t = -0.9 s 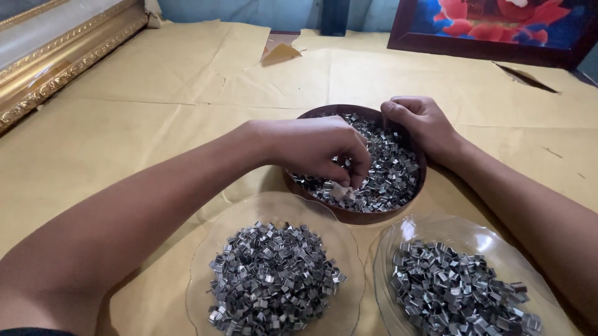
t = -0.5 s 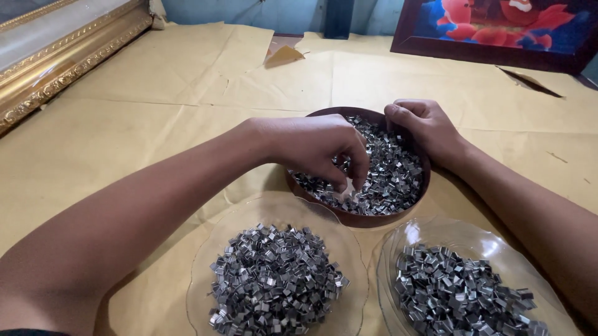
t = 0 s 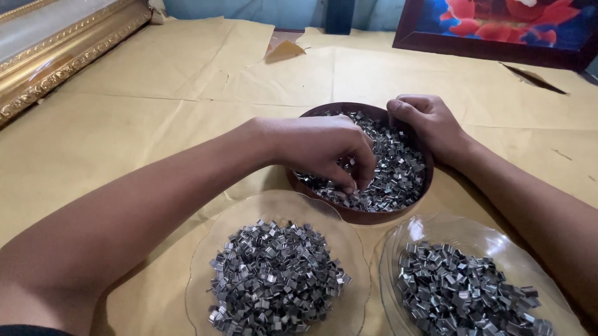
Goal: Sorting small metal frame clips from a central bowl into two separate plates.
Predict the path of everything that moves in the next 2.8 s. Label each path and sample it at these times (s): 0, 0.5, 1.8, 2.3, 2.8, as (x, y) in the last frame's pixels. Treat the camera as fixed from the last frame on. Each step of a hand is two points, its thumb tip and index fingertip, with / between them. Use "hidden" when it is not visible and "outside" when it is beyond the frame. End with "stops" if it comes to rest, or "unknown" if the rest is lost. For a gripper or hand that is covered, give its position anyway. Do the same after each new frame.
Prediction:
small metal frame clip: (356, 190) (305, 213) (438, 213) hidden hidden
left hand: (355, 196)/(360, 193) (301, 212)/(315, 218) (437, 197)/(451, 196) (354, 159)/(361, 163) (354, 191)/(356, 192)

